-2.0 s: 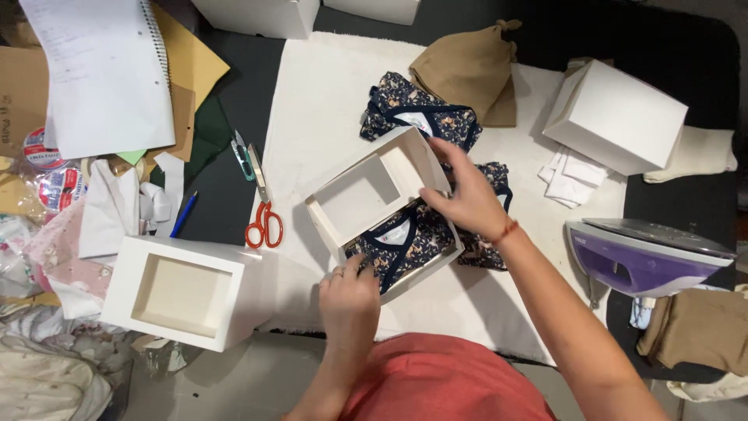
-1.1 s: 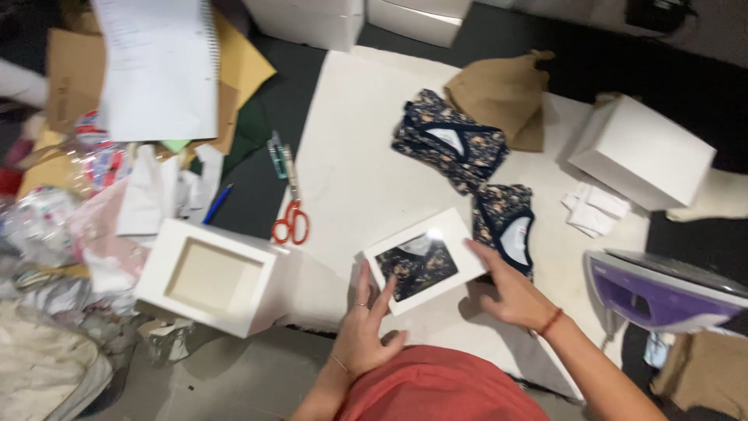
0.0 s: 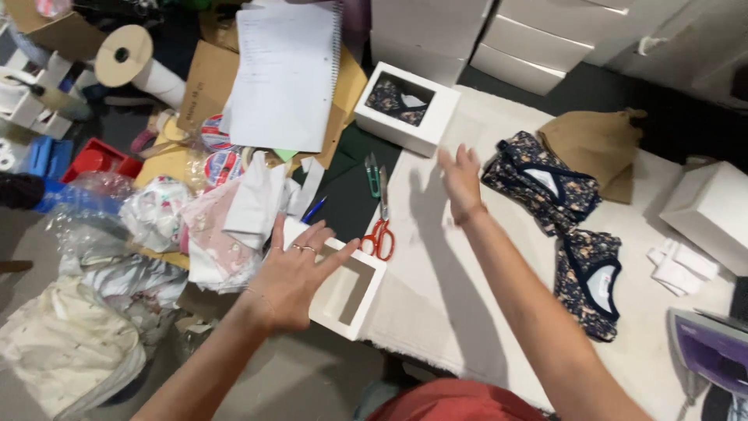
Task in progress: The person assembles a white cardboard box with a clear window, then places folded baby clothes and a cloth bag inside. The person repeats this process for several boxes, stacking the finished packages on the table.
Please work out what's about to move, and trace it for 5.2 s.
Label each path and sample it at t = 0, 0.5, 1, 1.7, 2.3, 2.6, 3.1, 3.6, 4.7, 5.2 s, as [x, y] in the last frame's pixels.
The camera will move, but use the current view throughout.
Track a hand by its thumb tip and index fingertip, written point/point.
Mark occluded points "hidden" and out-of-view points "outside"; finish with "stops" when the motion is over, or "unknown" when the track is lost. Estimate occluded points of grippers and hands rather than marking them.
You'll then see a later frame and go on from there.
white window box: [327, 278] [495, 320] [544, 333] [537, 348] [540, 343] [536, 346] [531, 346] [537, 353] [462, 266] [443, 270]
plain white cardboard box: [711, 216] [711, 216] [711, 216] [711, 216] [711, 216] [711, 216] [711, 216] [711, 216] [711, 216] [682, 230]
left hand: [306, 312]/[359, 243] [500, 342]/[481, 260] [558, 367]/[532, 276] [528, 364]/[459, 292] [561, 363]/[470, 278] [551, 350]/[454, 305] [536, 362]/[435, 303] [535, 386]/[445, 320] [456, 325]/[424, 287] [435, 323]/[412, 288]
right hand: [442, 153]/[459, 150] [514, 354]/[502, 307] [568, 342]/[552, 307] [601, 398]/[592, 339] [592, 414]/[584, 347] [585, 418]/[593, 355] [602, 420]/[600, 350] [621, 404]/[599, 348] [666, 243]/[698, 215] [673, 234]/[690, 204]

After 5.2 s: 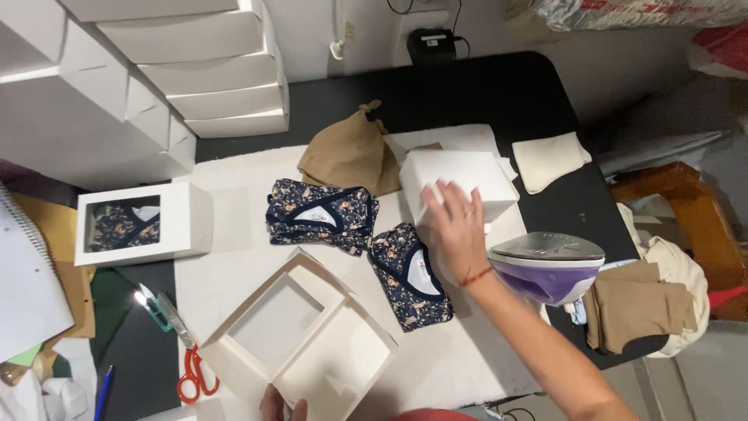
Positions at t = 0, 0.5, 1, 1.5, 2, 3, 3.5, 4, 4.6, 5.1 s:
white window box: [302, 341] [307, 345] [313, 339] [315, 340] [319, 340] [300, 352] stops
plain white cardboard box: [458, 187] [521, 111] [494, 136] stops
folded tan baby pants: hidden [434, 184] [431, 187] [430, 310] [334, 364] [335, 362] [335, 362] hidden hidden hidden
tan knotted baby hat: [345, 150] [345, 150] [345, 150] [345, 150] [345, 150] [380, 245] outside [338, 372] [339, 365] [340, 363]
left hand: [313, 406]/[278, 383] [304, 405]/[274, 388] [303, 401]/[275, 383] [294, 414]/[273, 385] [288, 412]/[275, 383] [314, 419]/[306, 389] outside [304, 400]/[296, 375] [311, 403]/[316, 382] [316, 402]/[320, 397]
right hand: [438, 210]/[426, 186] [486, 154]/[501, 117] [439, 210]/[443, 232] [465, 294]/[471, 282] [371, 350]/[360, 327] [427, 260]/[437, 258] outside/[391, 412] [366, 339]/[341, 327] [386, 339]/[349, 338] [367, 361]/[361, 364]

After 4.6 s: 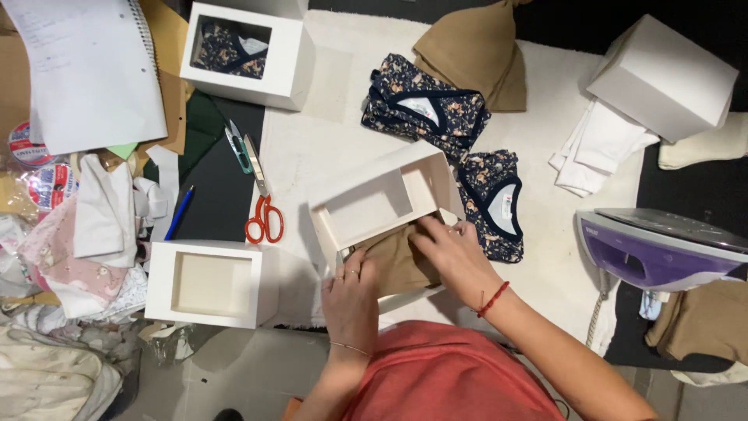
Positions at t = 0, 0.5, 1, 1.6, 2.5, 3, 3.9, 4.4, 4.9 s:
white window box: [383, 225] [383, 225] [383, 225] [383, 225] [383, 225] [383, 225] [383, 225] [390, 236] [406, 271]
navy floral baby top: [424, 108] [424, 108] [424, 108] [424, 108] [440, 102] [438, 263] [402, 269] stops
left hand: [363, 281]/[374, 265] [368, 282]/[374, 279] [375, 277]/[379, 276] [441, 295]/[444, 256] [435, 302]/[445, 278] [400, 285]/[386, 260] [371, 295]/[370, 280] [347, 257]/[302, 202] [354, 319]/[359, 288]
right hand: [452, 253]/[417, 238] [434, 264]/[427, 264] [444, 271]/[443, 273] [479, 222]/[471, 225] [451, 102]/[452, 90] [491, 294]/[496, 268] [447, 267]/[452, 263] [444, 223]/[457, 150] [459, 300]/[456, 261]

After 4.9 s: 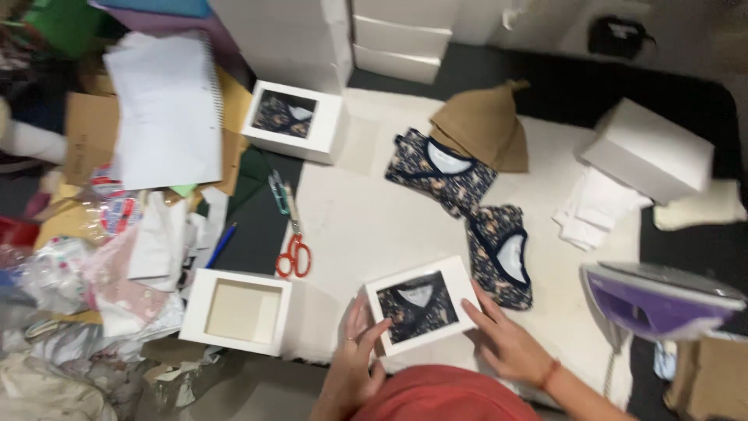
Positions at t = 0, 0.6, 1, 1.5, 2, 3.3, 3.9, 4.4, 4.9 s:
white window box: [423, 305] [332, 132] [292, 95] stops
white window box: [238, 312] [238, 312] [273, 311] [387, 304] [418, 322] [469, 330] [447, 240] [375, 271] [343, 285]
navy floral baby top: [417, 308] [308, 134] [276, 89] stops
folded tan baby pants: [711, 377] [711, 377] [711, 377] [711, 377] [711, 377] [711, 377] [711, 377] [711, 377] [739, 377]
left hand: [373, 349]/[379, 317] [252, 349]/[265, 276] [258, 361]/[243, 278] [375, 338]/[353, 273] [418, 373]/[366, 279] [401, 379]/[365, 334] [442, 271]/[504, 202] unknown
right hand: [473, 338]/[469, 298] [359, 158]/[359, 154] [335, 179]/[342, 163] [418, 305]/[414, 264] [460, 300]/[442, 271] outside/[520, 364] [468, 341]/[460, 331] [728, 408]/[743, 406] outside

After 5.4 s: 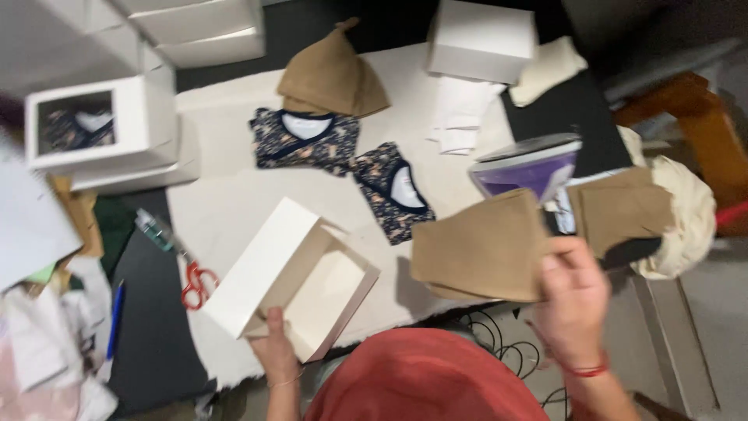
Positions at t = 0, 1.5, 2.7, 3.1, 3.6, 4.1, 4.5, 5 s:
white window box: [292, 281] [313, 290] [306, 292] [306, 292] [307, 284] [292, 276] [287, 277] [282, 270]
folded tan baby pants: [482, 248] [293, 299] [293, 299] [293, 299] [293, 299] hidden hidden hidden
tan knotted baby hat: [324, 74] [324, 74] [402, 277] [398, 379] [409, 334] [280, 323] [233, 323] [233, 323]
navy floral baby top: [393, 192] [393, 192] [393, 192] [393, 192] [393, 192] [393, 192] [393, 192] [449, 225]
left hand: [276, 307]/[275, 309] [271, 305]/[265, 297] [350, 288]/[319, 241] [406, 382]/[410, 360] [311, 337]/[281, 262] [236, 267]/[260, 247] [230, 276]/[261, 242] [216, 267]/[251, 233]
right hand: [545, 267]/[540, 262] [387, 134]/[386, 126] [452, 273]/[438, 240] [439, 398]/[433, 349] [430, 305]/[419, 308] [314, 321]/[294, 309] [413, 212]/[424, 209] [466, 253]/[467, 224]

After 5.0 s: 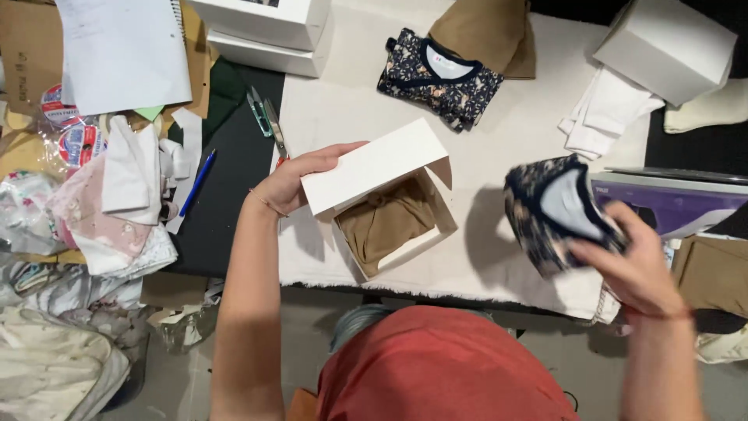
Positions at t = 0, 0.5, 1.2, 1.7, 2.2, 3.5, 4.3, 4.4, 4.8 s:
white window box: [380, 195] [378, 193] [380, 183] [414, 216] [407, 208] [417, 216] [408, 218] [408, 216] [397, 207]
navy floral baby top: [563, 216] [383, 234] [398, 232] [410, 258] [411, 250] hidden [407, 221] [406, 220] [388, 211]
left hand: [337, 164]/[366, 148] [327, 167]/[363, 140] [326, 164]/[359, 142] [322, 262]/[324, 281] [390, 277]/[377, 299] [385, 273]/[382, 280] [404, 282]/[380, 232] [408, 285]/[377, 228] [357, 243]/[347, 218]
right hand: [573, 250]/[584, 222] [401, 220]/[397, 198] [426, 197]/[417, 179] [433, 211]/[427, 194] [449, 204]/[443, 197] [461, 228]/[438, 219] [474, 231]/[452, 200] [465, 241]/[453, 199] [447, 217]/[447, 197]

